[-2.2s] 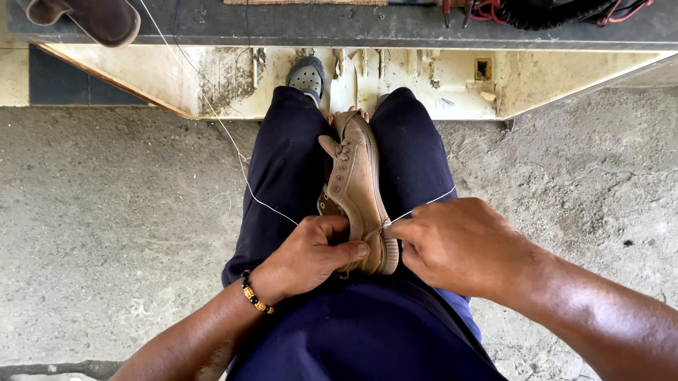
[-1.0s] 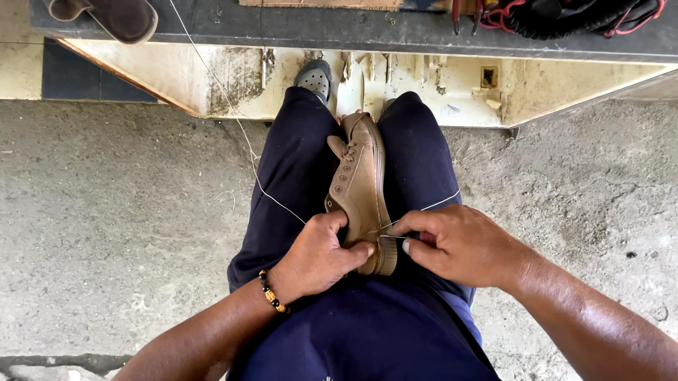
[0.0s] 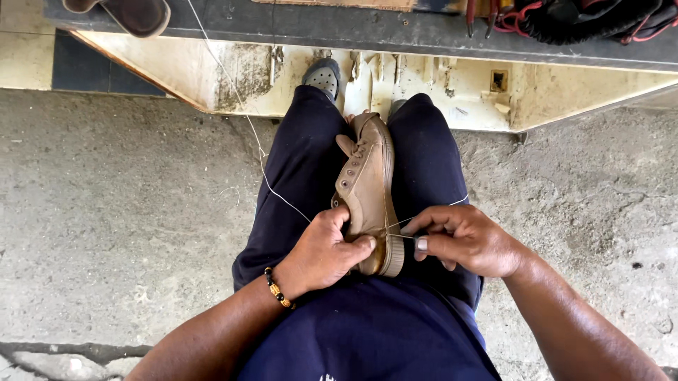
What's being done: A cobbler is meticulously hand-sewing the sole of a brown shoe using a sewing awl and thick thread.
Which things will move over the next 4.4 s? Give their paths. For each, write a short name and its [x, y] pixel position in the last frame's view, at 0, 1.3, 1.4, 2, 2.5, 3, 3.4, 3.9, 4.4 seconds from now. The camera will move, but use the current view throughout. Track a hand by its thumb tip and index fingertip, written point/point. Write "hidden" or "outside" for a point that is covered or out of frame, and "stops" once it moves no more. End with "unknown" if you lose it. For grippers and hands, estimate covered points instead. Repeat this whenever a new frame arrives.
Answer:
sewing awl: [422, 236] [413, 240] [413, 240] [387, 240] [388, 242] [388, 239] [416, 229] stops
thick white thread: [424, 214] [424, 214] [424, 214] [424, 214] [424, 214] [424, 214] [317, 207] [344, 242] [310, 201]
left hand: [368, 239]/[366, 236] [377, 246]/[369, 239] [379, 245]/[369, 241] [379, 246]/[366, 246] [373, 244]/[363, 245] [376, 245]/[369, 243] [346, 236]/[322, 223] [325, 239]/[335, 245] [361, 236]/[377, 233]
right hand: [420, 245]/[402, 232] [410, 252]/[401, 239] [407, 252]/[400, 239] [401, 253]/[394, 243] [396, 253]/[390, 244] [392, 248]/[389, 240] [413, 243]/[412, 227] [409, 234]/[413, 224] [409, 241]/[412, 226]

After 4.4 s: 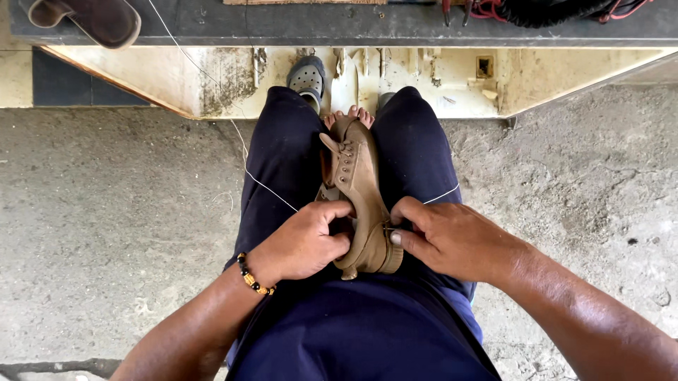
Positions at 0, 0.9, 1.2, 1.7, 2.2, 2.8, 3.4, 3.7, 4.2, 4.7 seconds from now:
brown lace-up shoe: [360, 196] [356, 196] [358, 197] [355, 199] [355, 199] [356, 200] [356, 201] [356, 201] [357, 200] [348, 175]
sewing awl: [402, 226] [406, 236] [442, 216] [415, 234] [414, 240] [412, 224] [415, 224] [418, 229] [418, 231] [647, 312]
thick white thread: [291, 206] [395, 219] [404, 213] [316, 207] [386, 227] [391, 220] [388, 220] [387, 227] [391, 227] [470, 234]
left hand: [348, 237]/[363, 233] [359, 238]/[363, 224] [358, 236]/[345, 238] [262, 187]/[251, 175] [322, 229]/[329, 218] [344, 242]/[340, 242] [327, 230]/[321, 232] [327, 231]/[322, 230] [329, 231]/[326, 228] [418, 243]/[414, 223]
right hand: [395, 239]/[398, 223] [409, 237]/[396, 238] [420, 233]/[427, 216] [399, 244]/[398, 223] [408, 246]/[397, 227] [407, 230]/[400, 224] [413, 226]/[403, 215] [410, 231]/[396, 219] [415, 235]/[404, 223] [657, 329]/[571, 314]

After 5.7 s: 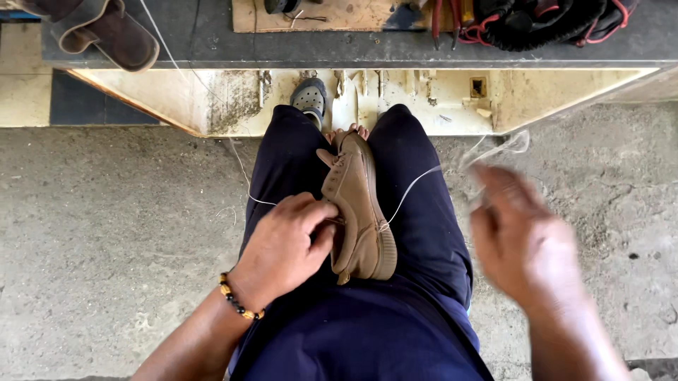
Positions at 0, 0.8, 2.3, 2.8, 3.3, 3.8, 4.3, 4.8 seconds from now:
sewing awl: hidden [407, 222] [407, 239] [399, 240] [483, 215] [415, 245] [405, 249] [407, 248]
thick white thread: [418, 180] [382, 185] [389, 196] [384, 194] [420, 198] stops
left hand: [330, 226]/[331, 219] [328, 247]/[313, 261] [351, 238]/[344, 251] [332, 235]/[309, 247] [311, 222]/[299, 209] [369, 246]/[348, 245] [363, 246]/[349, 254] [363, 246]/[349, 253]
right hand: [475, 199]/[475, 166] [382, 224]/[380, 214] [375, 239]/[402, 234] [369, 246]/[405, 244] [438, 209]/[454, 195] [399, 258]/[400, 235] [399, 262]/[389, 233] [404, 259]/[391, 235]

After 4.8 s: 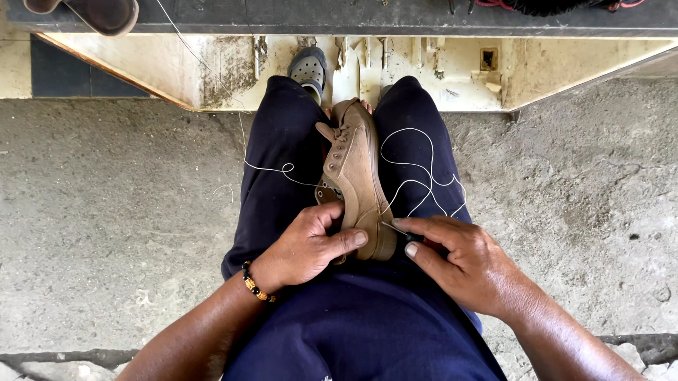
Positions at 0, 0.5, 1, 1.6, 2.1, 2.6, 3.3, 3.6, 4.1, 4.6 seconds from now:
sewing awl: [412, 237] [415, 239] [411, 235] [404, 232] [390, 231] [413, 229] [397, 236] [379, 234] [394, 230] [410, 227]
left hand: [366, 234]/[351, 241] [366, 235]/[347, 243] [366, 236]/[350, 243] [372, 240]/[354, 248] [366, 237]/[353, 237] [365, 236]/[354, 227] [356, 245]/[344, 248] [355, 245]/[340, 249] [351, 243]/[338, 249] [353, 217]/[353, 217]
right hand: [409, 248]/[395, 223] [410, 248]/[396, 224] [408, 245]/[393, 224] [411, 239]/[401, 233] [395, 241]/[393, 236] [409, 236]/[390, 228] [395, 244]/[387, 236] [387, 249]/[385, 239] [381, 250]/[380, 237] [393, 238]/[390, 220]

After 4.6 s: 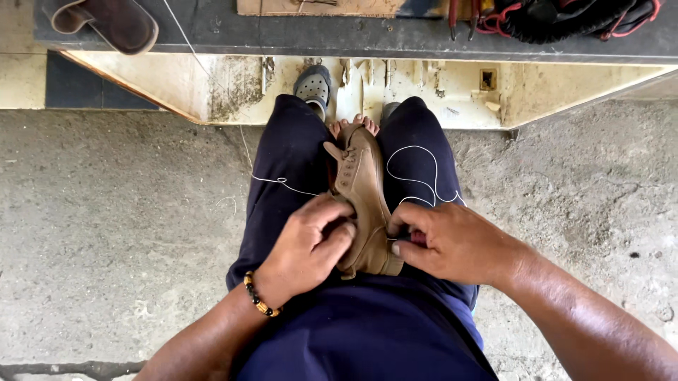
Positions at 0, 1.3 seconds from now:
sewing awl: [413, 238] [430, 233]
left hand: [357, 227]/[358, 228] [363, 243]/[371, 245]
right hand: [396, 248]/[393, 231] [405, 248]/[440, 233]

